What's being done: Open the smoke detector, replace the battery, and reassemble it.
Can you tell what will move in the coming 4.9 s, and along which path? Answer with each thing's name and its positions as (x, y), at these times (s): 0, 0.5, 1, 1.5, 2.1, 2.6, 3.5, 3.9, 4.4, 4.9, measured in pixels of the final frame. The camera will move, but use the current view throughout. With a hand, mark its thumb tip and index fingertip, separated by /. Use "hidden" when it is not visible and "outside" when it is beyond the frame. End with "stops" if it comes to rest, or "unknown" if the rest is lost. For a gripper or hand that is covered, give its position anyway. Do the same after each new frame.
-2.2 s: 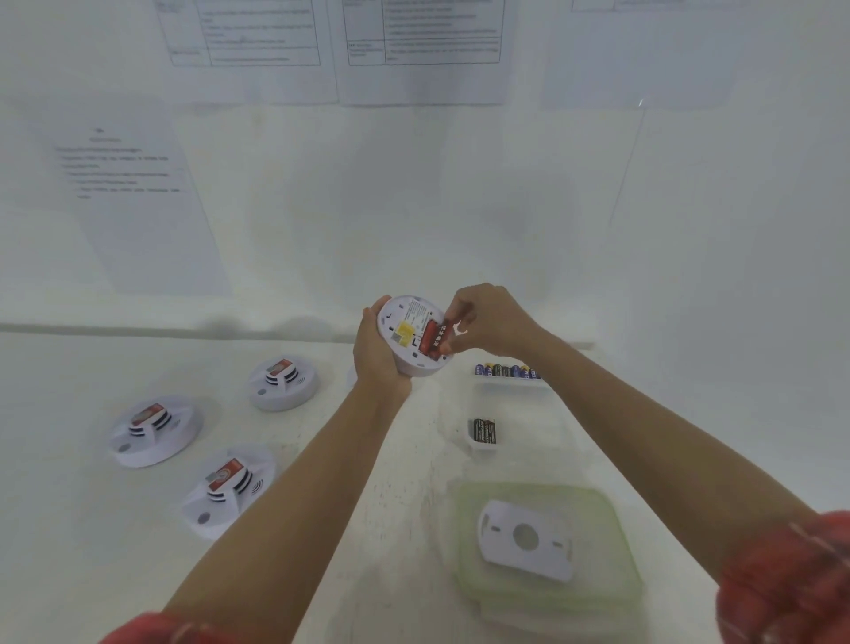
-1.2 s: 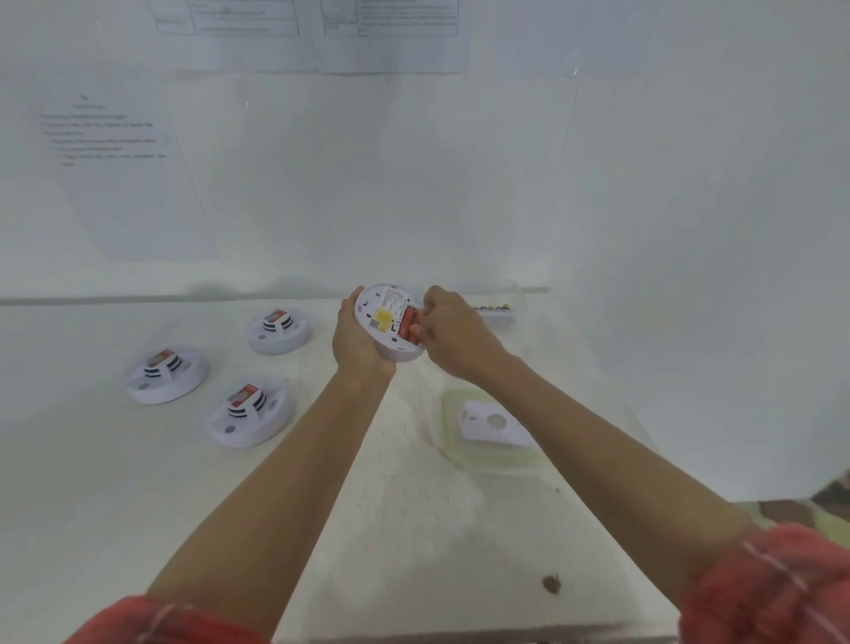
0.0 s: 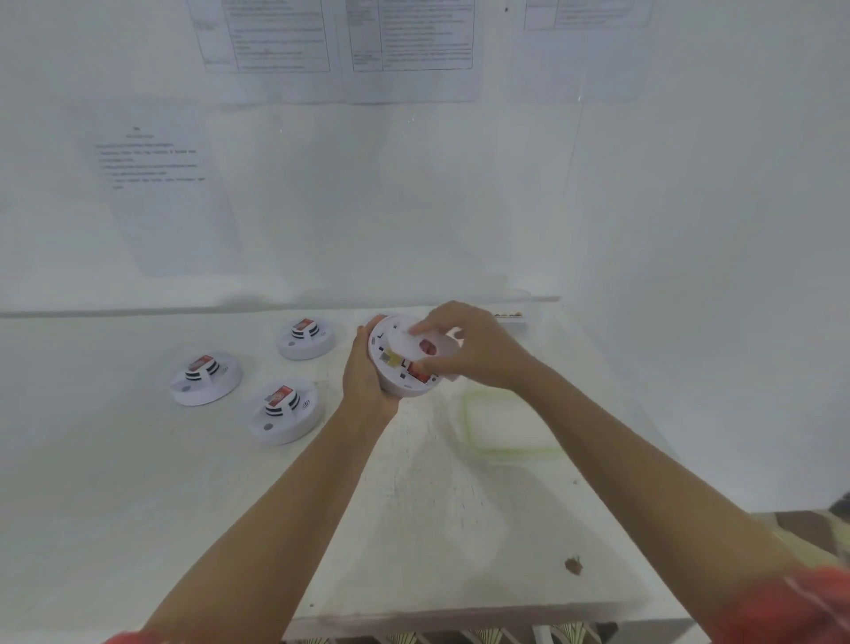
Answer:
white round smoke detector: (402, 356) (407, 347) (407, 346) (408, 328) (423, 342) (391, 370) (384, 393) (383, 394) (385, 397) (386, 401)
white mounting plate: (428, 345) (416, 342) (416, 340) (419, 328) hidden hidden hidden hidden hidden hidden
left hand: (372, 323)/(401, 322) (376, 313)/(410, 311) (376, 312)/(402, 313) (387, 300)/(396, 297) (389, 331)/(398, 320) (371, 362)/(388, 347) (364, 386)/(375, 367) (363, 388)/(370, 370) (360, 388)/(364, 374) (359, 390)/(361, 379)
right hand: (415, 367)/(408, 335) (404, 362)/(398, 330) (405, 362)/(400, 336) (406, 336)/(406, 310) (440, 328)/(425, 318) (390, 394)/(397, 341) (386, 411)/(403, 366) (379, 413)/(401, 366) (406, 393)/(396, 373) (408, 404)/(389, 383)

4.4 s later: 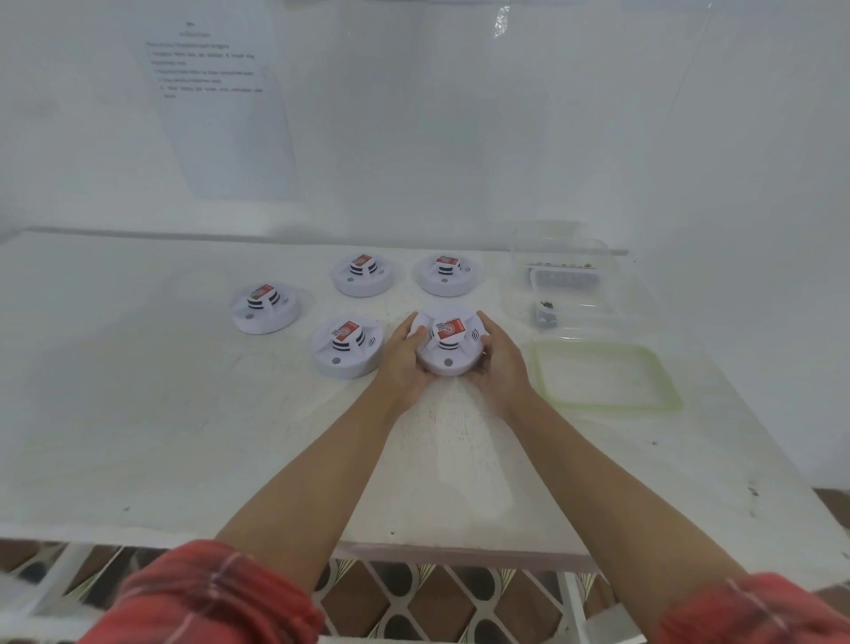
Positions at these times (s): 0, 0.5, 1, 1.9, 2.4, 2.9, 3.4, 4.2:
right hand: (474, 339)/(461, 318) (476, 350)/(455, 327) (476, 352)/(457, 328) (476, 351)/(459, 325) (477, 351)/(461, 325) (474, 349)/(461, 324) (477, 352)/(460, 327) (489, 351)/(470, 342)

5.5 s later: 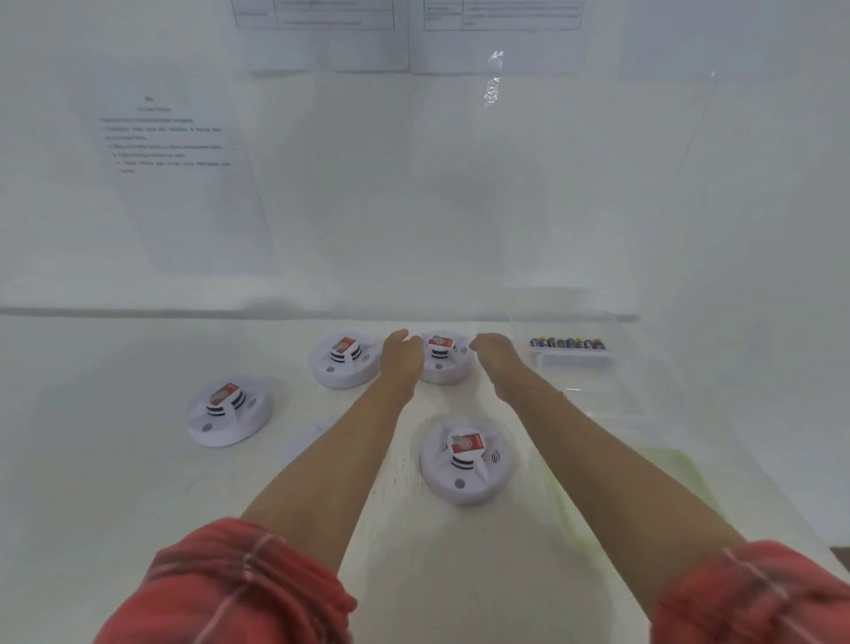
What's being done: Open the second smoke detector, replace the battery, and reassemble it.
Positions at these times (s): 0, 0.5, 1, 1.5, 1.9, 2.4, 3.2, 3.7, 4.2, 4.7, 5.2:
white round smoke detector: (445, 357) (446, 356) (478, 290) (564, 280) (618, 308) (619, 316) (620, 357) (631, 451) (626, 474) (520, 453) (580, 363)
white mounting plate: hidden hidden hidden (570, 276) (618, 303) (612, 310) (624, 351) (625, 433) (648, 443) (628, 501) (636, 505)
blue and yellow AA battery: hidden hidden hidden hidden hidden hidden hidden hidden (663, 514) (557, 473) (618, 383)
blue and yellow AA battery: hidden hidden hidden hidden hidden hidden hidden hidden (620, 480) (528, 449) (587, 365)
left hand: (412, 343)/(403, 331) (425, 341)/(436, 333) (471, 267)/(462, 265) (519, 244)/(581, 259) (590, 268)/(622, 267) (601, 271)/(642, 285) (584, 315)/(637, 321) (584, 387)/(654, 407) (576, 411)/(629, 427) (480, 416)/(510, 398) (544, 321)/(587, 324)
right hand: (481, 350)/(477, 349) (458, 349)/(453, 354) (500, 284)/(492, 280) (560, 296)/(564, 236) (618, 329)/(616, 279) (610, 337)/(616, 292) (637, 391)/(602, 333) (641, 496)/(624, 420) (678, 511)/(649, 439) (663, 537)/(638, 489) (606, 368)/(596, 353)

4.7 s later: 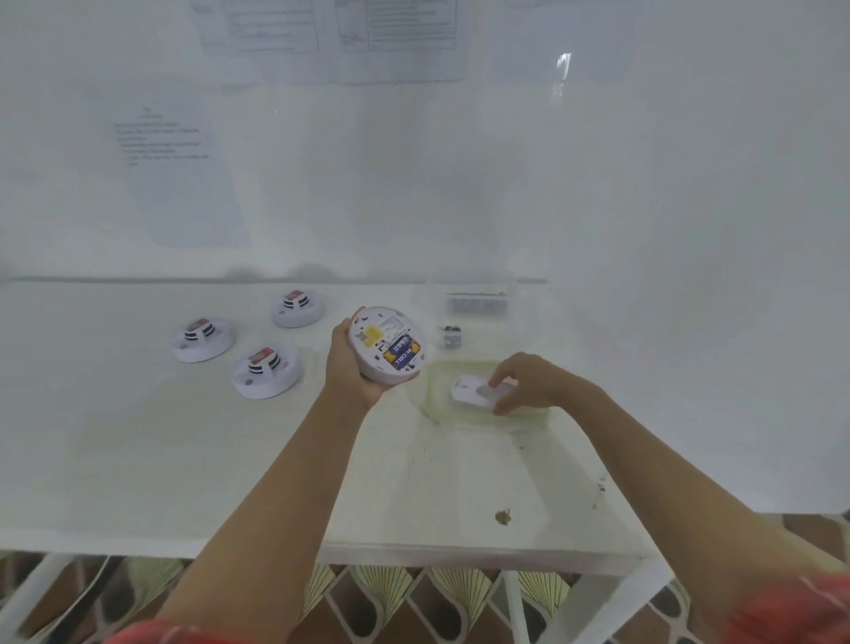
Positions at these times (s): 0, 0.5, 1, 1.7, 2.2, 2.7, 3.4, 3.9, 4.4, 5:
white round smoke detector: (386, 345) (432, 285) (442, 269) (432, 271) (433, 268) (420, 271) (428, 268) (429, 271) (419, 268) (415, 272)
blue and yellow AA battery: (405, 355) (451, 295) (462, 269) (451, 267) (450, 270) (468, 328) stops
blue and yellow AA battery: (397, 347) (443, 288) (454, 270) (444, 272) (445, 270) (435, 280) (444, 274) (446, 271) (482, 327) (473, 330)
left hand: (358, 319)/(387, 312) (412, 257)/(440, 258) (421, 251)/(430, 240) (410, 256)/(419, 251) (411, 255)/(420, 241) (396, 257)/(405, 245) (406, 251)/(414, 240) (406, 256)/(414, 244) (395, 254)/(403, 243) (391, 255)/(398, 246)
right hand: (494, 410)/(489, 384) (455, 289)/(456, 282) (452, 280)/(452, 272) (443, 280)/(458, 279) (443, 286)/(448, 270) (472, 338)/(474, 332) (437, 280)/(440, 272) (436, 288)/(448, 272) (479, 325)/(481, 319) (477, 293)/(473, 292)

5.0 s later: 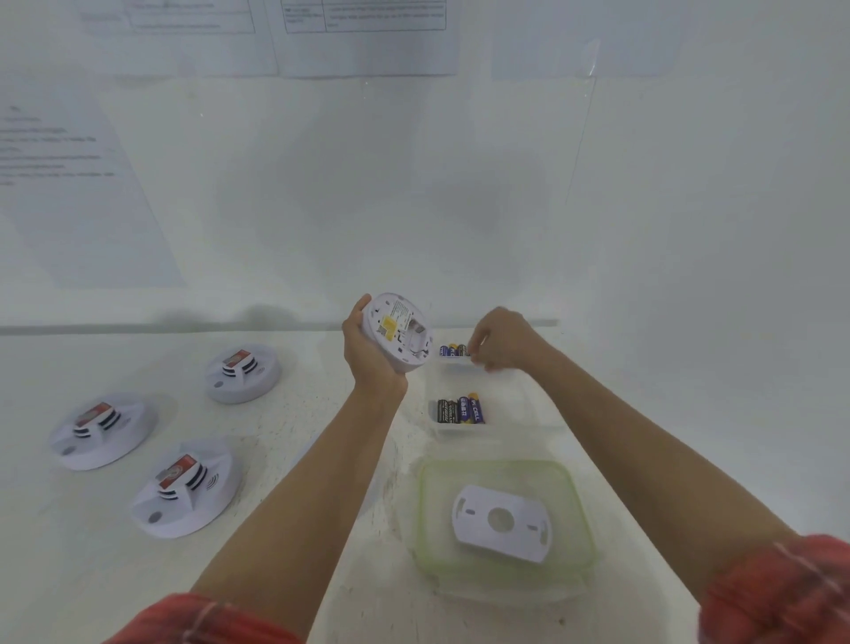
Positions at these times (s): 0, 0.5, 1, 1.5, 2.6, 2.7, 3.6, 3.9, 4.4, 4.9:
white round smoke detector: (397, 331) (390, 319) (395, 317) (408, 327) (400, 321) (391, 317) (383, 320) (382, 316) (399, 320) (399, 343)
blue and yellow AA battery: (444, 351) (444, 351) (425, 310) (428, 333) (418, 324) (403, 319) (395, 322) (394, 316) (415, 322) (415, 342)
blue and yellow AA battery: hidden hidden hidden hidden hidden hidden hidden (437, 301) (427, 326) (427, 353)
left hand: (365, 310)/(374, 297) (359, 299)/(371, 287) (362, 297)/(381, 286) (378, 303)/(393, 295) (372, 296)/(398, 290) (358, 295)/(375, 287) (352, 307)/(363, 291) (349, 297)/(364, 284) (365, 293)/(387, 281) (364, 320)/(391, 308)
right hand: (479, 356)/(473, 352) (450, 356)/(446, 347) (424, 323)/(426, 310) (430, 350)/(424, 326) (417, 338)/(416, 326) (428, 324)/(419, 312) (444, 352)/(438, 345) (428, 316)/(431, 296) (420, 332)/(414, 302) (444, 352)/(429, 345)

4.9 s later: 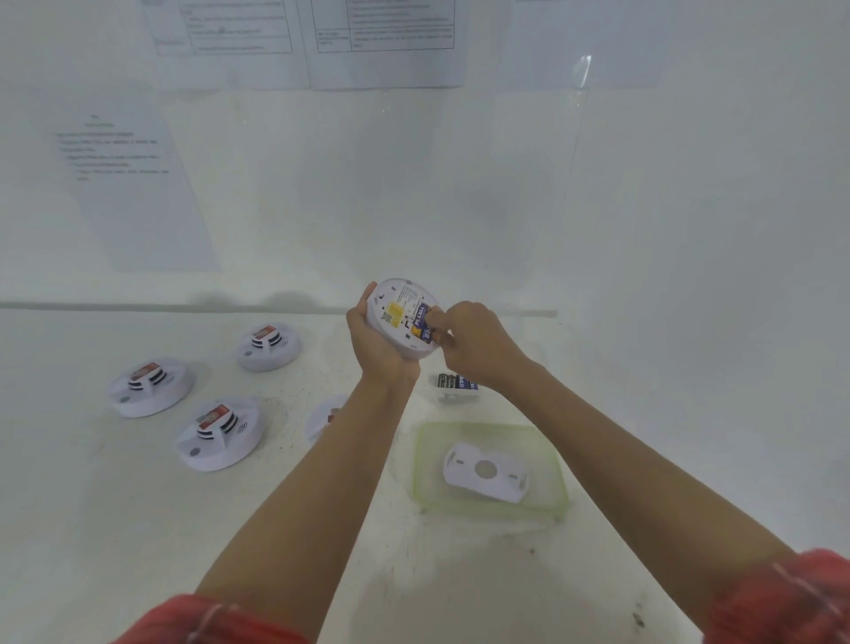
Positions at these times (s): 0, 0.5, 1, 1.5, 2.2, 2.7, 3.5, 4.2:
white round smoke detector: (404, 317) (375, 362) (358, 394) (366, 391) (355, 398) (359, 400) (339, 394) (340, 353)
white mounting plate: (485, 471) (485, 471) (478, 474) (442, 410) (349, 415) (351, 416) (347, 396) hidden
blue and yellow AA battery: (418, 317) (389, 364) (372, 400) (380, 397) hidden hidden hidden hidden
blue and yellow AA battery: (428, 325) (399, 372) (382, 406) (391, 405) hidden hidden hidden hidden
left hand: (374, 296)/(398, 287) (340, 336)/(360, 321) (323, 370)/(341, 350) (329, 365)/(354, 347) (320, 369)/(350, 350) (322, 376)/(351, 351) (311, 359)/(318, 338) (308, 349)/(331, 348)
right hand: (442, 324)/(430, 320) (459, 411)/(451, 394) (471, 493)/(460, 455) (418, 418)/(420, 382) (331, 435)/(336, 386) (330, 439)/(338, 391) (338, 394)/(344, 366) (359, 347)/(350, 325)

